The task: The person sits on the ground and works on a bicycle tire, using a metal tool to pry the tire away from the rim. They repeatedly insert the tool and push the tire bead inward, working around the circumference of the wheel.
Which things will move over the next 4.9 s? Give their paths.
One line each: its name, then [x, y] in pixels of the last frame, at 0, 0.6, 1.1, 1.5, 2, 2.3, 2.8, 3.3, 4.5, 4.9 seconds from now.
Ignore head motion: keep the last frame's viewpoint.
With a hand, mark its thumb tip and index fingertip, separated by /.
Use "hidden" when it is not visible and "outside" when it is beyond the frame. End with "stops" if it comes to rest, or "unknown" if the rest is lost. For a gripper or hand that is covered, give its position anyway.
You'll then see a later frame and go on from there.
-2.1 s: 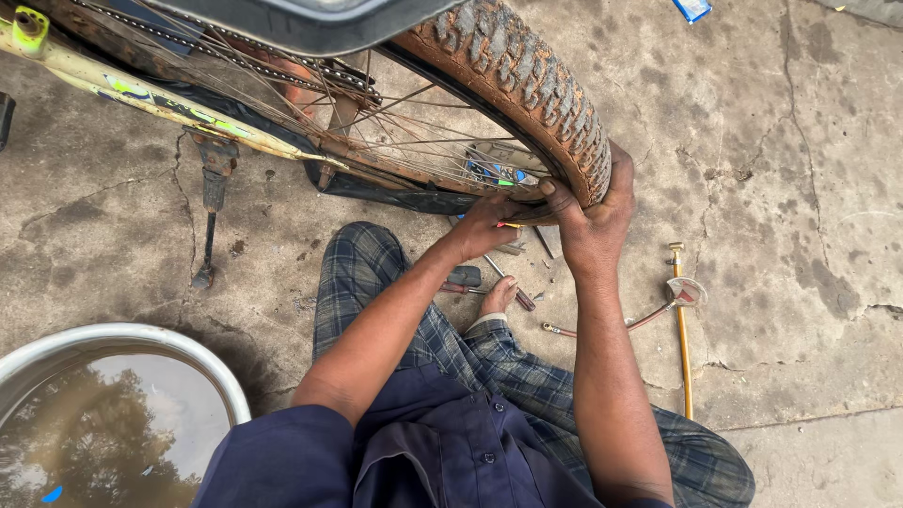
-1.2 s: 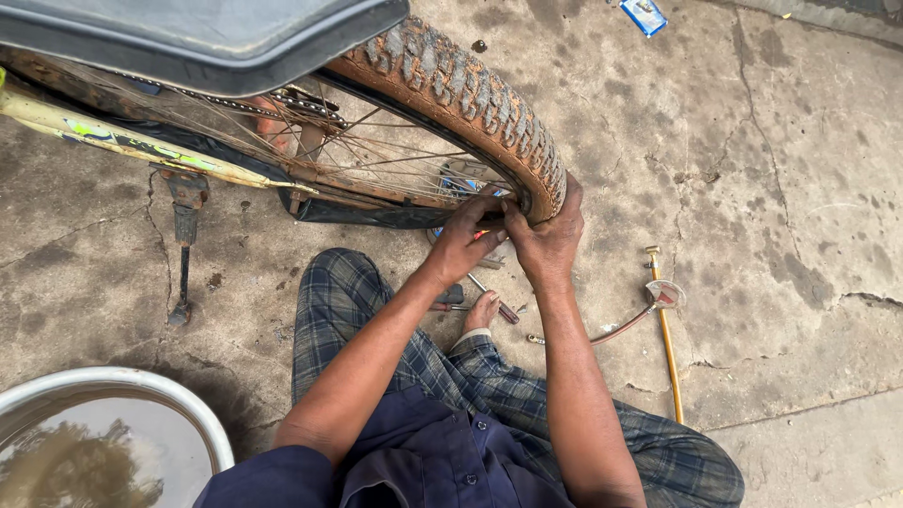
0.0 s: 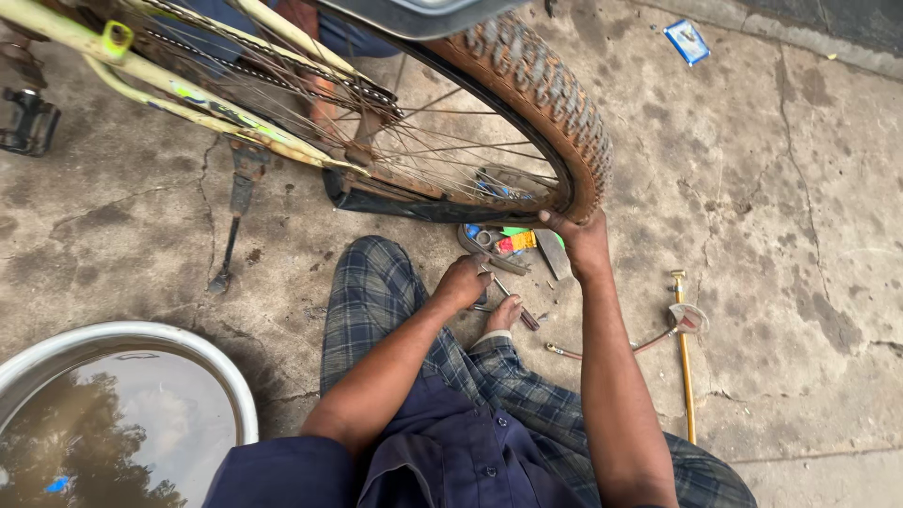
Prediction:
bicycle rear wheel with muddy knobby tire: [459, 113] [461, 135] [476, 144] [471, 139] [478, 147] [464, 142] [459, 156] [468, 148] [506, 180] [493, 160]
black rubber inner tube: [420, 210] [435, 223] [436, 232] [428, 237] [433, 241] [414, 234] [420, 237] [433, 234] [489, 269] [479, 233]
left hand: [493, 276]/[486, 256] [492, 243]/[471, 222] [511, 266]/[497, 230] [507, 286]/[502, 259] [505, 274]/[492, 238] [507, 251]/[512, 239] [529, 245]/[531, 225] [540, 230]/[539, 202] [534, 208]/[529, 180] unknown
right hand: [545, 216]/[559, 191] [554, 204]/[596, 152] [591, 237]/[604, 223] [485, 248]/[479, 235] [502, 272]/[517, 259] [508, 253]/[508, 227] [513, 286]/[523, 269] [542, 214]/[607, 180] [513, 234]/[572, 174] [525, 218]/[584, 168]

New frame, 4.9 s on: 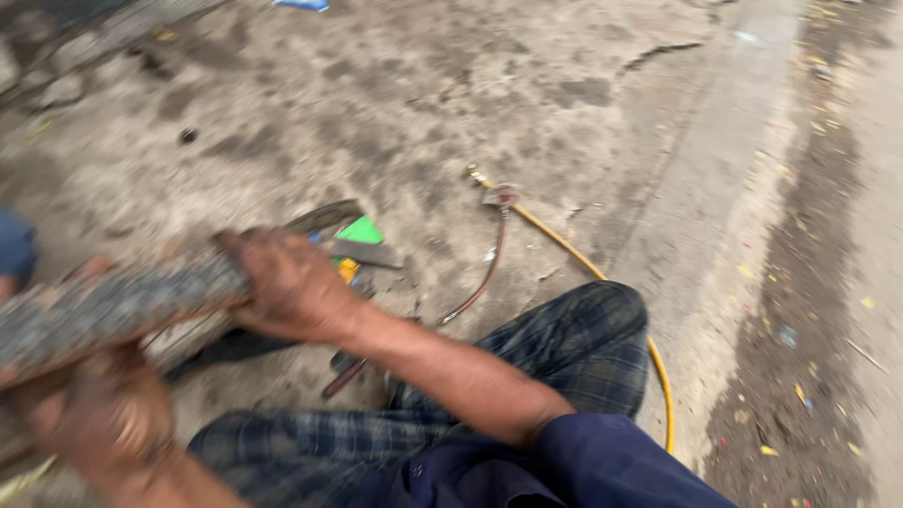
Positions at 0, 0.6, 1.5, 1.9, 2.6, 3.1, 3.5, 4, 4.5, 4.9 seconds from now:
bicycle rear wheel with muddy knobby tire: [127, 317] [108, 301] [169, 262] [194, 260] [180, 279] [187, 278] [194, 290] [153, 308] [138, 312] [143, 299]
black rubber inner tube: [233, 349] [233, 349] [233, 337] [252, 336] [236, 353] [223, 353] [223, 350] [188, 372] [193, 367] [192, 361]
right hand: [236, 313]/[221, 236] [263, 286]/[237, 200] [276, 337]/[232, 323] [317, 320]/[312, 310] [305, 334]/[297, 319] [321, 322]/[299, 302] [337, 322]/[346, 295] [272, 300]/[269, 225] [276, 282]/[264, 247] [274, 277]/[281, 223]

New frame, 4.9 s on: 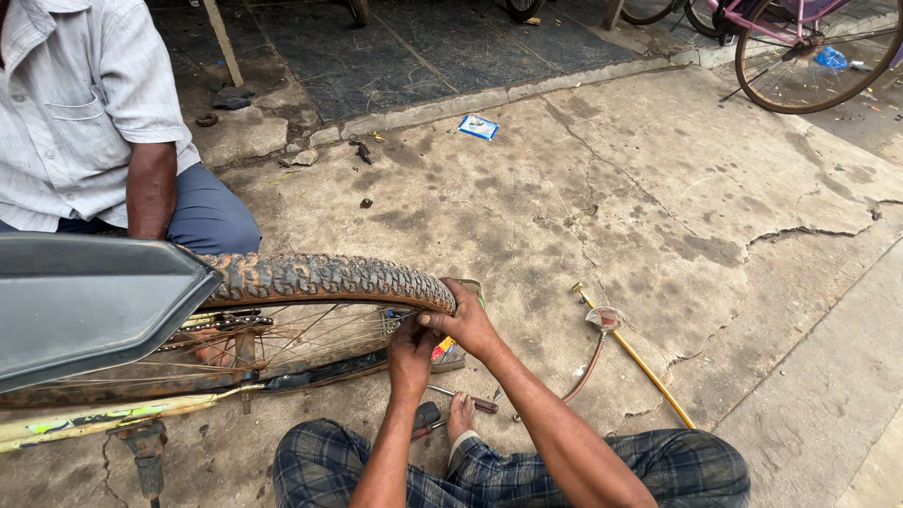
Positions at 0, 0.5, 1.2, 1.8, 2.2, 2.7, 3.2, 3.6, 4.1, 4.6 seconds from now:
bicycle rear wheel with muddy knobby tire: [322, 310] [307, 338] [302, 343] [305, 341] [309, 334] [315, 341] [310, 335] [313, 328] [311, 329] [313, 315]
left hand: [433, 329]/[431, 315] [295, 366]/[281, 323] [300, 336]/[305, 341] [388, 376]/[380, 331] [397, 354]/[394, 325] [348, 370]/[339, 327] [321, 337]/[323, 275] [327, 315]/[329, 296] [375, 304]/[346, 294] [428, 346]/[427, 326]
right hand: [415, 321]/[429, 283] [362, 364]/[397, 284] [394, 335]/[391, 275] [394, 336]/[398, 278] [395, 337]/[400, 282] [393, 337]/[402, 278] [374, 334]/[414, 284] [397, 329]/[411, 272] [403, 348]/[390, 292] [394, 331]/[417, 267]

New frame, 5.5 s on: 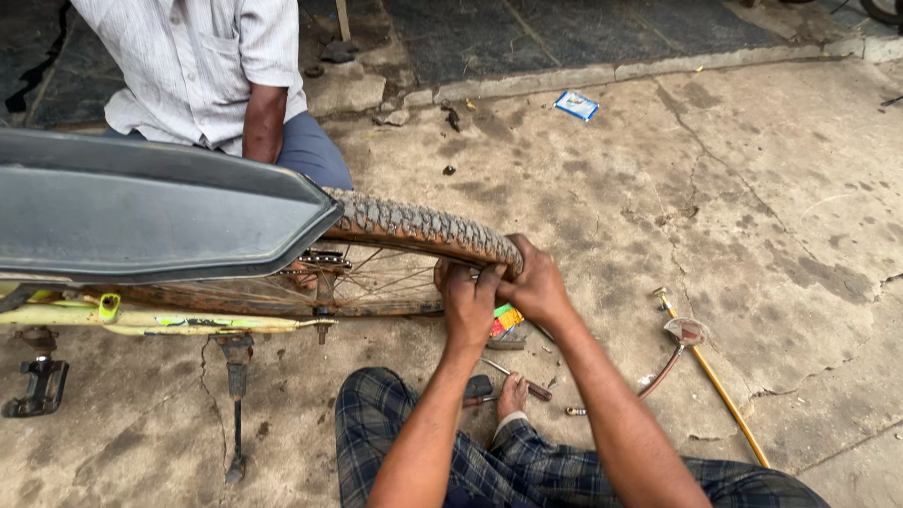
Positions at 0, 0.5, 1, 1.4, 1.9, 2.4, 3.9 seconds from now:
bicycle rear wheel with muddy knobby tire: [388, 254] [396, 286] [385, 284] [385, 284] [385, 284] [385, 284] [430, 265]
metal tire lever with dark red handle: [519, 380] [519, 380] [519, 380] [519, 380] [519, 380] [519, 380] [573, 356]
left hand: [502, 263]/[493, 254] [510, 291]/[498, 270] [478, 369]/[472, 344] [455, 406]/[455, 390] [423, 393]/[427, 380] [442, 403]/[443, 388] [472, 302]/[466, 290]
right hand: [490, 277]/[503, 236] [508, 295]/[524, 263] unknown

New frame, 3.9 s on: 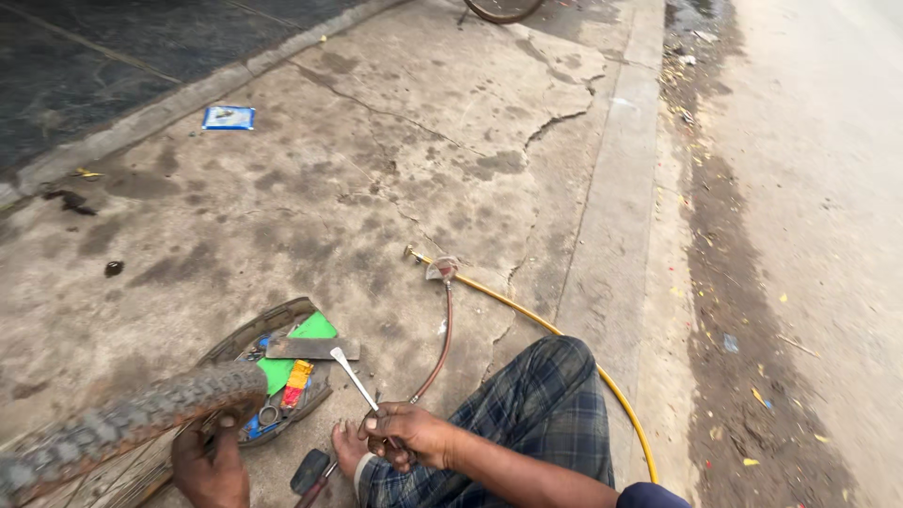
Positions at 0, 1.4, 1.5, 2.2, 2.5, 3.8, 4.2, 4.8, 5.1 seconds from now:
bicycle rear wheel with muddy knobby tire: [127, 437] [42, 480] [45, 474] [38, 464] [25, 477] outside [35, 484] outside [149, 448]
metal tire lever with dark red handle: [368, 399] [181, 490] [176, 488] [244, 461] [280, 451] [295, 380] [300, 367] [280, 394] [271, 407]
left hand: [235, 413]/[217, 405] [238, 410]/[227, 379] [238, 410]/[229, 380] [252, 392]/[248, 384] [253, 391]/[248, 378] [244, 379]/[241, 371] [243, 374]/[242, 362] [239, 445]/[210, 429] [242, 444]/[233, 416]
right hand: [369, 421]/[365, 431] [174, 499]/[177, 481] [163, 494]/[170, 475] [227, 464]/[222, 447] [266, 462]/[258, 446] [312, 405]/[299, 378] [304, 381]/[308, 369] [305, 414]/[301, 394] [280, 434]/[270, 413]

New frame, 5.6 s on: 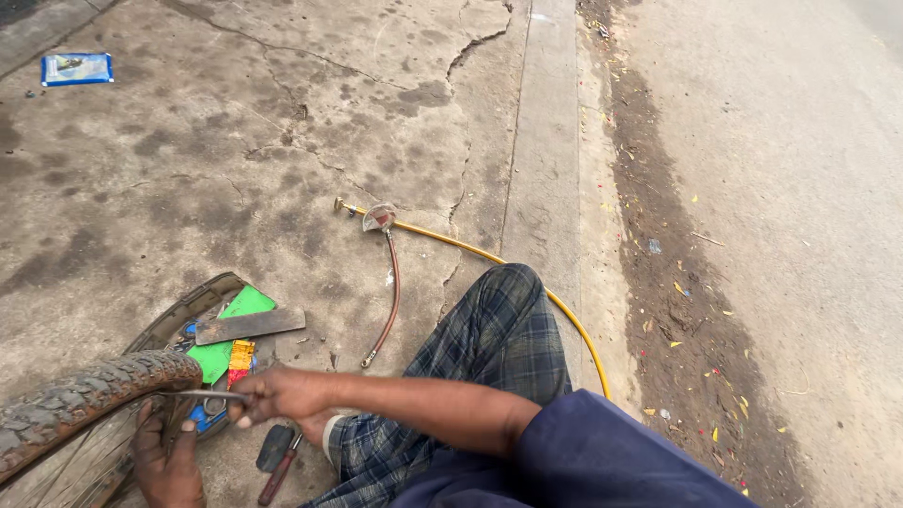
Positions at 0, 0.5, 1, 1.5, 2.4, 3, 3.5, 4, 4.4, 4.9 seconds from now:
bicycle rear wheel with muddy knobby tire: [78, 437] [66, 433] [70, 440] outside outside [1, 495] [17, 496] [45, 435] [92, 397] outside
metal tire lever with dark red handle: [226, 395] [312, 379] [278, 439] [202, 455] [123, 437] [256, 412] [275, 331] [255, 348] [286, 327] [341, 402]
left hand: [190, 425]/[178, 410] [183, 426]/[153, 411] [172, 421]/[145, 411] [192, 391]/[175, 369] [128, 429]/[121, 419] [214, 374]/[198, 380] [216, 374]/[198, 379] [187, 415]/[172, 404] [155, 431]/[135, 429] [163, 412]/[153, 398]
right hand: [235, 428]/[229, 419] [318, 404]/[315, 404] [272, 459]/[272, 465] [192, 456]/[179, 481] [133, 404]/[111, 432] [232, 426]/[233, 427] [281, 345]/[285, 340] [251, 367]/[260, 366] [288, 342]/[289, 336] [342, 416]/[348, 400]

